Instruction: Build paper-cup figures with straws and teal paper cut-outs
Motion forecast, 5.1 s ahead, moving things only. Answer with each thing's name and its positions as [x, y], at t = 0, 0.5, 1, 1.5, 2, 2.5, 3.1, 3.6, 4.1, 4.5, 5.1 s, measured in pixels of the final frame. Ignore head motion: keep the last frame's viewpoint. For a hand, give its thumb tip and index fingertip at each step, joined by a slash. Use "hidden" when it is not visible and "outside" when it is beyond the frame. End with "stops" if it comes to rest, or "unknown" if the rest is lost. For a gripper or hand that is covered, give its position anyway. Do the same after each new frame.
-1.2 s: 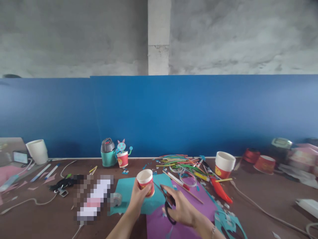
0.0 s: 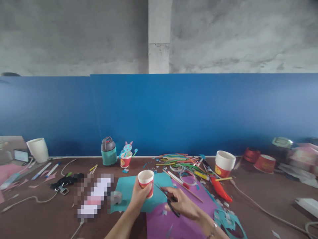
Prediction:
left hand: [152, 183]/[147, 174] [151, 179]/[147, 174] [149, 180]/[150, 184] [148, 181]/[150, 183] [148, 181]/[150, 183] [147, 181]/[149, 183] [147, 181]/[149, 183] [147, 181]/[150, 183] [150, 182]/[153, 186] stops
right hand: [165, 208]/[157, 193] [166, 205]/[158, 190] [165, 210]/[157, 193] [165, 209]/[157, 192] [165, 210]/[157, 194] [165, 210]/[158, 193] [166, 209]/[158, 194] [167, 210]/[159, 197] [169, 194]/[162, 199] [166, 209]/[160, 195] [165, 202]/[159, 196]

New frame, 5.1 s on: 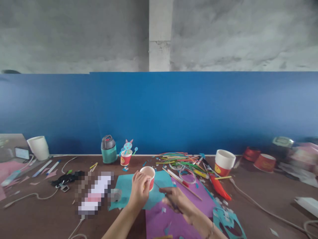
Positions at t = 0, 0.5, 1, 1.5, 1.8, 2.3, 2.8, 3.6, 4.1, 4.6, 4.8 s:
black-handled scissors: [167, 197] [164, 199] [163, 199] [161, 197] [165, 195] [165, 194] [170, 190] [167, 198] [166, 202] stops
left hand: [149, 180]/[152, 183] [148, 179]/[151, 182] [147, 178]/[151, 180] [149, 179]/[153, 182] [150, 180]/[154, 181] [150, 178]/[141, 165] [151, 180]/[147, 171] [147, 174]/[147, 173] [147, 175]/[148, 173] [153, 182]/[151, 176] [157, 185]/[153, 177]
right hand: [165, 200]/[159, 194] [164, 207]/[158, 190] [165, 210]/[158, 186] [165, 209]/[158, 182] [169, 203]/[159, 180] [168, 202]/[161, 177] [178, 193]/[163, 175] [171, 204]/[166, 186] [184, 185]/[179, 185] [187, 190]/[182, 188] [181, 187]/[178, 185]

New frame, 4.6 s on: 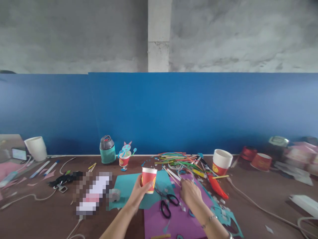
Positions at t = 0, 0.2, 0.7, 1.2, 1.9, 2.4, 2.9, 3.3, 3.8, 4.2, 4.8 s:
red and white paper cup: [149, 180] [150, 181] [159, 187] [161, 191] [162, 196] [164, 194] [153, 179] [146, 178] [141, 176] [144, 175] [145, 176]
long wooden stick: [183, 184] [179, 181] [180, 171] [177, 176] [173, 182] [164, 196] [156, 199] [166, 200] [173, 188] [176, 181] [175, 178]
left hand: [152, 181]/[150, 175] [156, 185]/[151, 177] [160, 199]/[158, 178] [159, 203]/[162, 180] [161, 208]/[164, 186] [165, 203]/[164, 184] [156, 185]/[149, 170] [152, 179]/[146, 175] [146, 173]/[142, 173] [152, 179]/[145, 171] [152, 179]/[145, 172]
right hand: [185, 189]/[181, 187] [180, 186]/[177, 185] [175, 173]/[174, 176] [171, 176]/[172, 181] [170, 179]/[171, 186] [171, 175]/[171, 185] [165, 192]/[158, 181] [162, 202]/[156, 206] [171, 188]/[165, 190] [175, 182]/[168, 174] [177, 183]/[172, 181]

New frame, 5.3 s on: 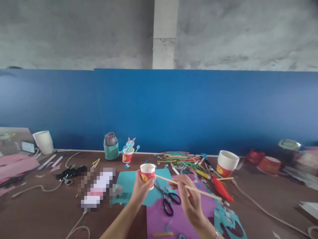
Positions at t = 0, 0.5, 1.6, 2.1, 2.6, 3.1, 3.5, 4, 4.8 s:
red and white paper cup: [148, 175] [149, 177] [153, 176] [152, 175] [147, 183] [146, 183] [146, 183] [147, 183] [150, 182]
long wooden stick: [188, 187] [184, 197] [178, 208] [172, 206] [165, 214] [164, 215] [167, 215] [165, 215] [166, 209]
left hand: [154, 176]/[147, 171] [155, 178]/[148, 172] [158, 183]/[151, 169] [153, 180]/[151, 169] [139, 168]/[147, 171] [139, 169]/[148, 172] [139, 169]/[148, 172] [139, 169]/[149, 171] [143, 170]/[151, 171]
right hand: [179, 184]/[173, 183] [174, 192]/[166, 189] [165, 196]/[158, 187] [161, 187]/[156, 194] [155, 196]/[150, 206] [155, 196]/[150, 206] [154, 196]/[151, 204] [153, 196]/[151, 207] [155, 199]/[157, 209]

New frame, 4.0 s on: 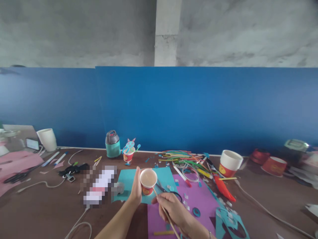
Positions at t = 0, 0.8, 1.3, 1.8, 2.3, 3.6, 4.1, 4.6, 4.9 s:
red and white paper cup: [148, 181] [151, 180] [152, 180] [151, 178] [156, 175] [153, 175] [156, 180] stops
black-handled scissors: [167, 193] [167, 193] [167, 193] [167, 193] [167, 193] [174, 182] [166, 184] [168, 187] [169, 188]
long wooden stick: [166, 213] [167, 208] [168, 207] [172, 205] [177, 204] hidden hidden hidden hidden
left hand: [140, 167]/[151, 169] [144, 168]/[153, 169] [145, 168]/[153, 169] [144, 168]/[152, 166] [163, 183]/[157, 169] [158, 182]/[152, 169] [160, 187]/[156, 173] [159, 189]/[155, 174] [159, 192]/[157, 175]
right hand: [154, 194]/[152, 205] [156, 197]/[158, 207] [157, 195]/[158, 204] unknown

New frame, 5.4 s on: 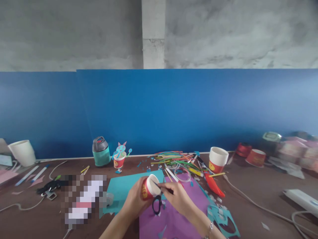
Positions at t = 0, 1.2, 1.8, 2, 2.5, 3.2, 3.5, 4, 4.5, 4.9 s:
red and white paper cup: [150, 187] [145, 180] [143, 178] [145, 179] [146, 180] [148, 180] [155, 185] [154, 184] [157, 186] [151, 184]
black-handled scissors: [160, 193] [164, 192] [161, 206] stops
long wooden stick: hidden hidden hidden [167, 184] [169, 200] [172, 201] [170, 198] [161, 189] [159, 179] [173, 175]
left hand: [152, 195]/[151, 179] [148, 186]/[143, 176] [149, 183]/[142, 175] [148, 185]/[142, 174] [148, 186]/[142, 175] [149, 187]/[143, 174] [155, 192]/[155, 181] [159, 193]/[154, 179] [167, 205]/[161, 181] [153, 184]/[151, 178]
right hand: [161, 188]/[155, 186] [164, 187]/[159, 188] [180, 191]/[175, 186] [165, 183]/[163, 185] [159, 191]/[158, 195] [159, 190]/[159, 195] [157, 186]/[160, 192] [163, 181]/[164, 205] [166, 176]/[166, 180] [176, 170]/[174, 174]

